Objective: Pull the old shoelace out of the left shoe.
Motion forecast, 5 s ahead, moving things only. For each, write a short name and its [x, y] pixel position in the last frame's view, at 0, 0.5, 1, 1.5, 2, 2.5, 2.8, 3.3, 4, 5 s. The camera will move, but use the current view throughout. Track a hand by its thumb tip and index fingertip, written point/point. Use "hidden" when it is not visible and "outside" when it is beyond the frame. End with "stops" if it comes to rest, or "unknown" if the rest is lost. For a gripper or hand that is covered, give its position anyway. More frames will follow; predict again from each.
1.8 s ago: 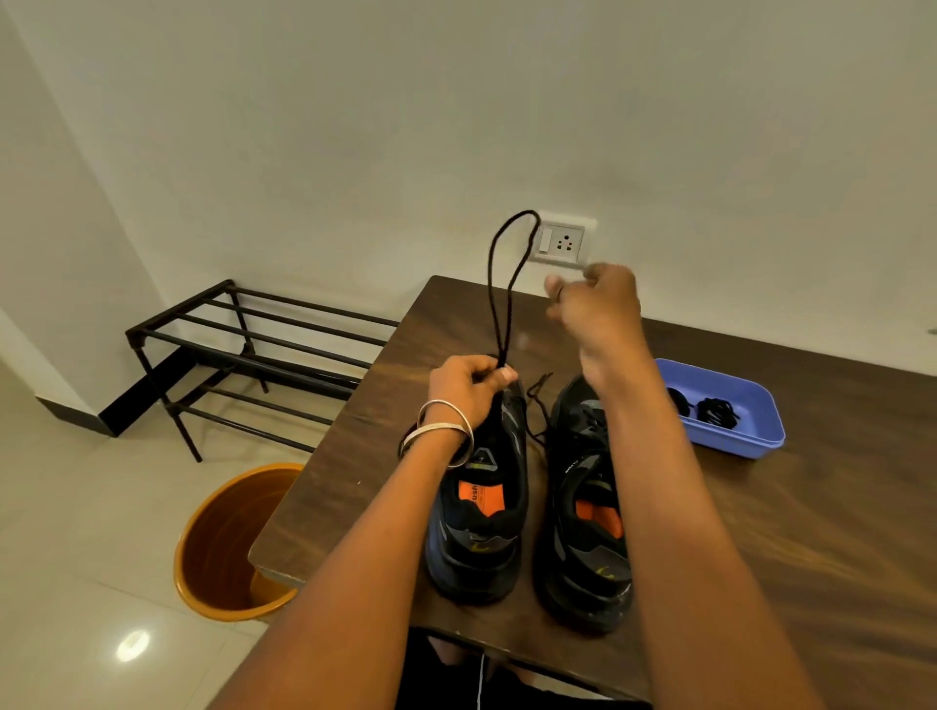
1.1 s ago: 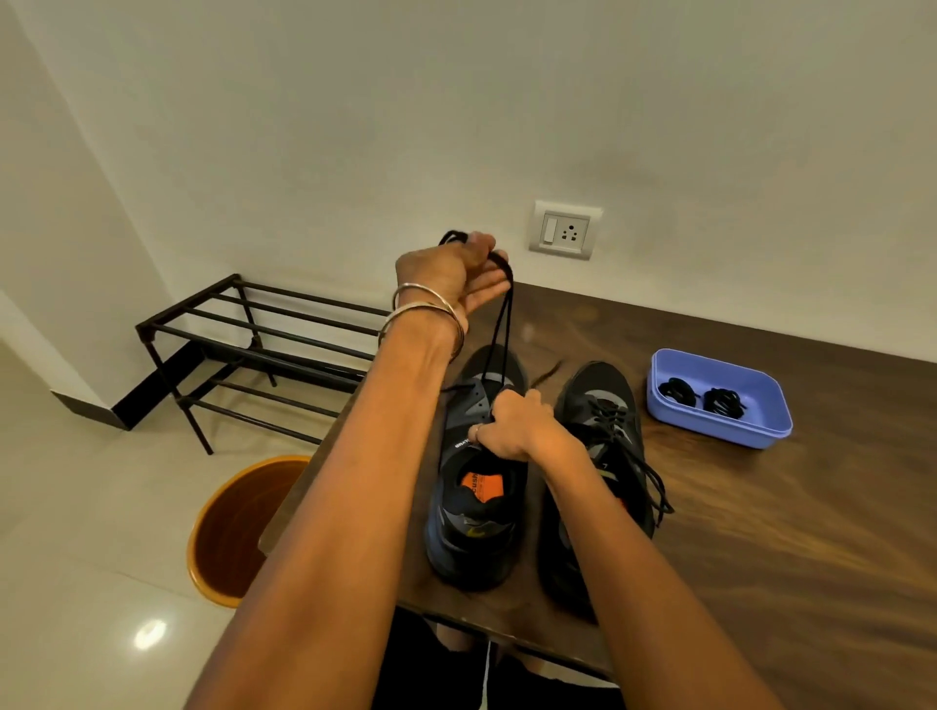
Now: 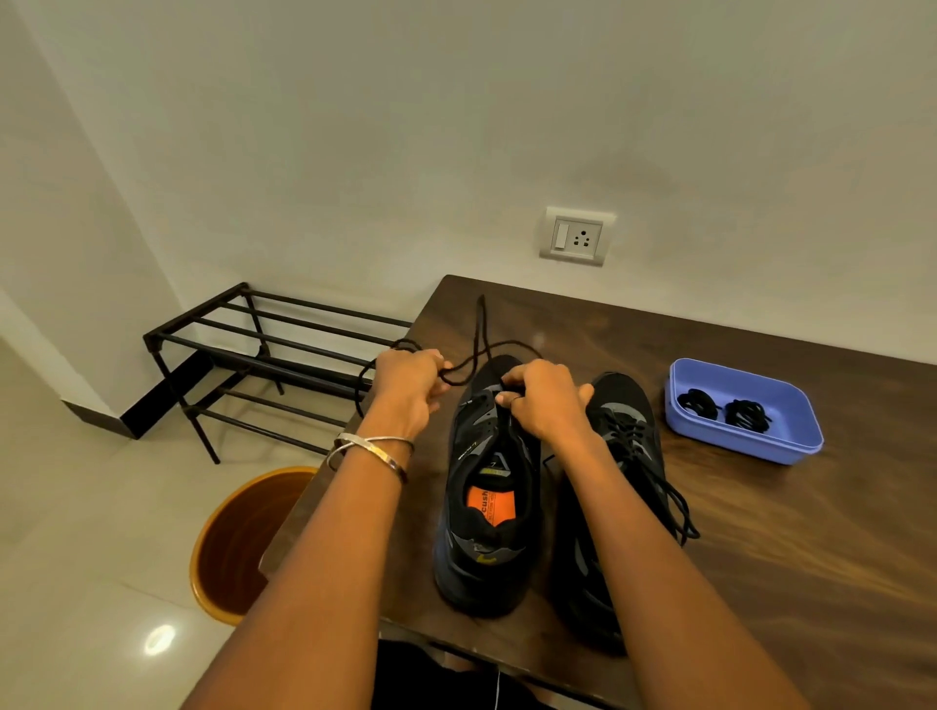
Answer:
black shoelace: [471, 360] [466, 387] [513, 392] [511, 379] [516, 393] [461, 382] [449, 386] [489, 384] [500, 402] [416, 323]
left hand: [441, 362]/[444, 359] [505, 412]/[490, 408] [505, 406]/[470, 399] [502, 409]/[484, 401] [507, 392]/[489, 369] [511, 389]/[513, 381] [490, 372]/[503, 379] [499, 376]/[512, 371] [509, 404]/[495, 419] [412, 295]/[427, 274]
right hand: [501, 390]/[502, 380] [509, 387]/[515, 378] [547, 385]/[535, 383] [514, 386]/[521, 388] [530, 365]/[527, 360] [534, 369]/[525, 343] [501, 449]/[530, 437] [509, 435]/[526, 455] [511, 445]/[540, 463] [508, 471]/[531, 463]

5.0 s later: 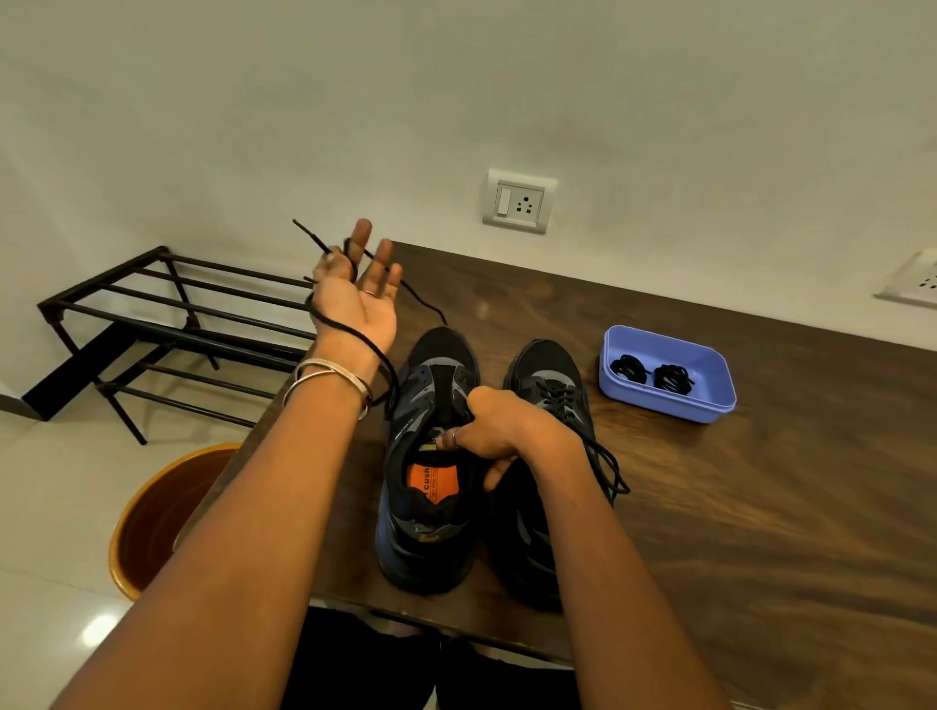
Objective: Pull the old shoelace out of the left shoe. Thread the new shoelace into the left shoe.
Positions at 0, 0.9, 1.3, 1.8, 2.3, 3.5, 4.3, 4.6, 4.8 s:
black shoelace: [340, 285] [307, 251] [367, 177] outside outside [156, 534] hidden hidden hidden
black shoelace: [672, 379] [672, 379] [672, 379] [672, 379] [672, 379] [672, 379] [672, 379] [672, 379] [651, 371]
left hand: [337, 257]/[353, 234] outside [215, 272]/[231, 283] [351, 70]/outside outside [91, 502]/[106, 503] [212, 289]/[225, 275] [387, 289]/[399, 273] [442, 308]/[457, 296]
right hand: [439, 437]/[464, 429] [358, 262]/[407, 193] [384, 161]/[390, 173] outside [406, 148]/[355, 150] [201, 469]/[201, 451] [308, 291]/[287, 283] [532, 308]/[517, 298] [639, 342]/[626, 343]

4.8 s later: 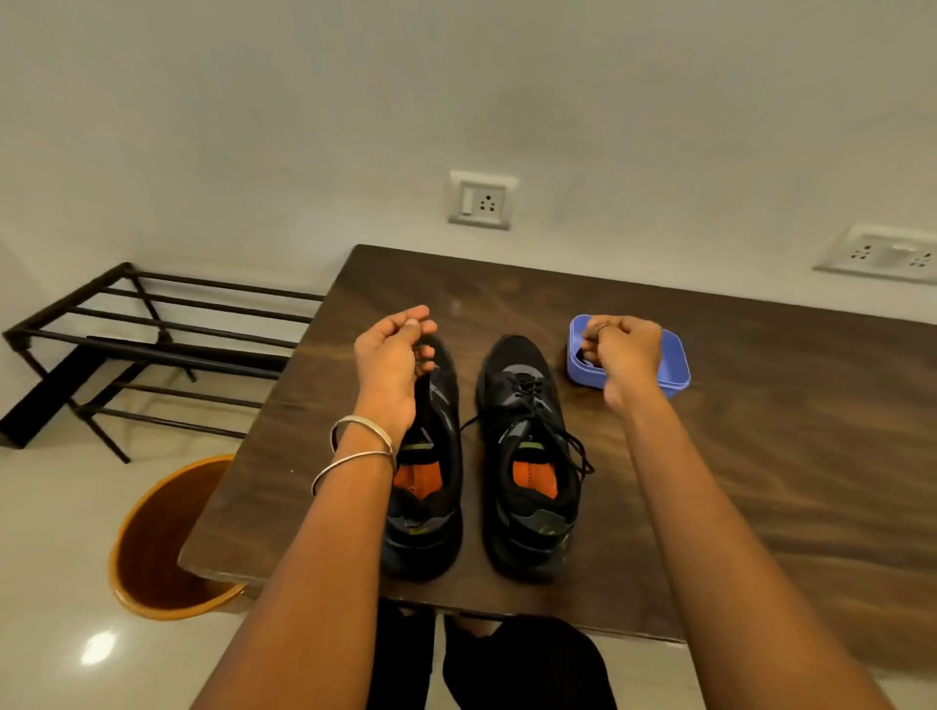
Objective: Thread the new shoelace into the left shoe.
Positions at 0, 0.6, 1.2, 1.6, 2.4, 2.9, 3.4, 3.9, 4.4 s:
black shoelace: [614, 356] [549, 336] [474, 312] [472, 318] [449, 344] [426, 375] [420, 373] stops
left hand: [418, 319]/[431, 307] [432, 309]/[448, 300] [462, 305]/[473, 289] [412, 316]/[423, 312] [420, 312]/[414, 298] [435, 390]/[401, 375] [401, 370]/[400, 372] [398, 370]/[403, 383] [403, 376]/[408, 375]
right hand: [600, 336]/[588, 337] [595, 355]/[605, 360] [484, 307]/[479, 313] [477, 310]/[469, 314] [431, 325]/[428, 311] [419, 359]/[419, 359] [424, 373]/[424, 380] [425, 380]/[413, 382] [425, 383]/[420, 397]

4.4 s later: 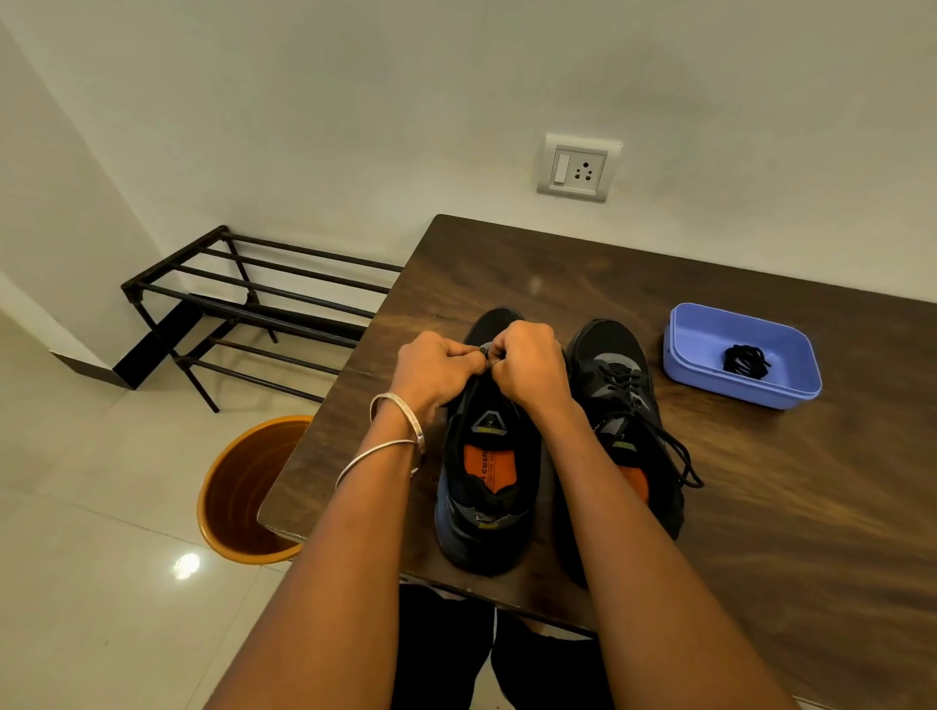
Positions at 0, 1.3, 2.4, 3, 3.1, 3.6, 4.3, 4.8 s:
black shoelace: [489, 353] [493, 348] [489, 312] [482, 299] [504, 320] [478, 302] [503, 312] [493, 323]
left hand: [481, 355]/[487, 355] [482, 331]/[485, 320] [443, 304]/[439, 311] [419, 286]/[417, 280] [453, 286]/[449, 263] [413, 285]/[411, 273] [488, 309]/[481, 261] [456, 292]/[440, 261]
right hand: [504, 365]/[498, 379] [501, 359]/[501, 350] [547, 321]/[552, 322] [558, 315]/[557, 316] [546, 307]/[546, 308] [559, 315]/[557, 318] [527, 304]/[527, 308] [552, 310]/[541, 311]

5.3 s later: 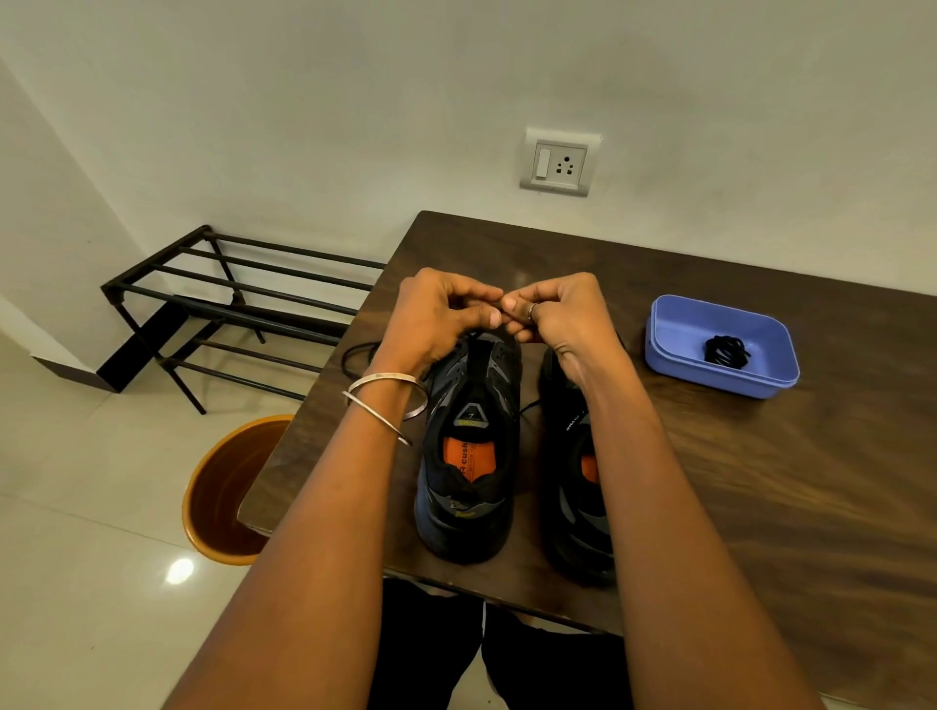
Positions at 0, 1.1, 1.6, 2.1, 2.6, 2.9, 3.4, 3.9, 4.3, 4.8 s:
black shoelace: [476, 325] [402, 350] [401, 347] [403, 347] [516, 319] [524, 336] [493, 328] [475, 300] [489, 237] [466, 178]
left hand: [496, 318]/[499, 294] [481, 350]/[488, 356] [487, 345]/[490, 354] [486, 344]/[493, 349] [451, 282]/[474, 298] [462, 273]/[469, 259] [496, 288]/[498, 296] [470, 243]/[484, 249] [478, 39]/[489, 36] outside
right hand: [508, 305]/[504, 308] [524, 375]/[517, 361] [513, 374]/[514, 356] [510, 346]/[511, 350] [558, 262]/[547, 256] [529, 246]/[526, 240] [501, 290]/[498, 284] [509, 278]/[515, 268] [455, 372]/[483, 355] [446, 285]/[444, 265]

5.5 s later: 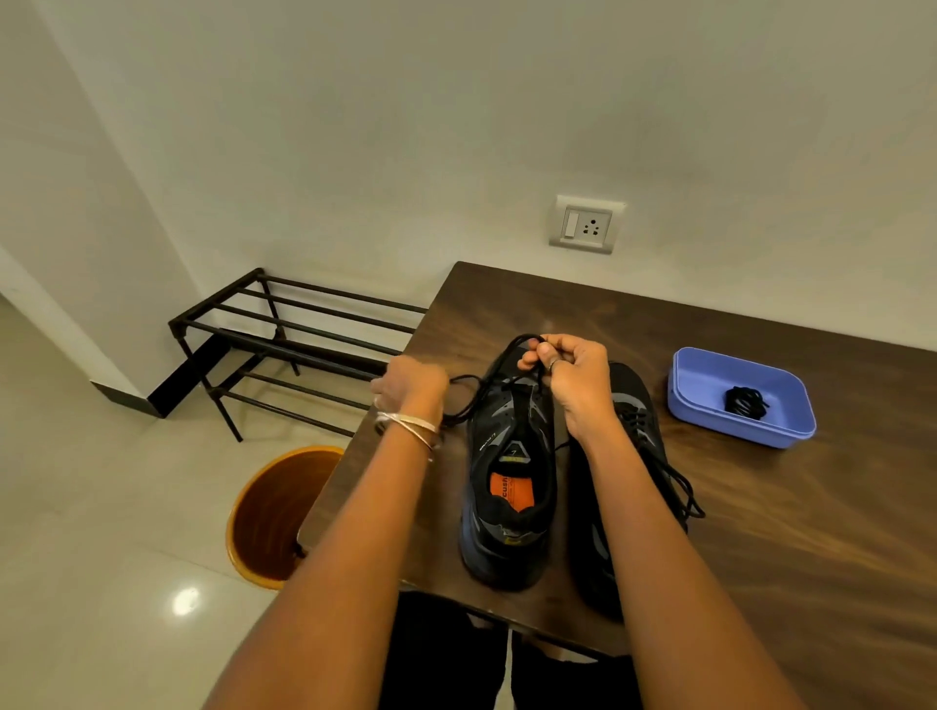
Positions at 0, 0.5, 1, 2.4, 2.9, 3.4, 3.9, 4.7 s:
black shoelace: [505, 359] [510, 281] [556, 213] [560, 306] [540, 350] [527, 370] [519, 387] [510, 398]
left hand: [438, 366]/[431, 373] [532, 409]/[494, 383] [535, 383]/[518, 366] [480, 296]/[493, 307] [522, 345]/[528, 365] [499, 370]/[507, 363] [514, 373]/[511, 378] [513, 405]/[497, 394]
right hand: [538, 348]/[525, 347] [532, 279]/[518, 278] [602, 125]/[574, 132] [631, 317]/[626, 303] [549, 351]/[542, 343] [542, 375]/[547, 344] [523, 388]/[520, 380] [520, 395]/[517, 400]

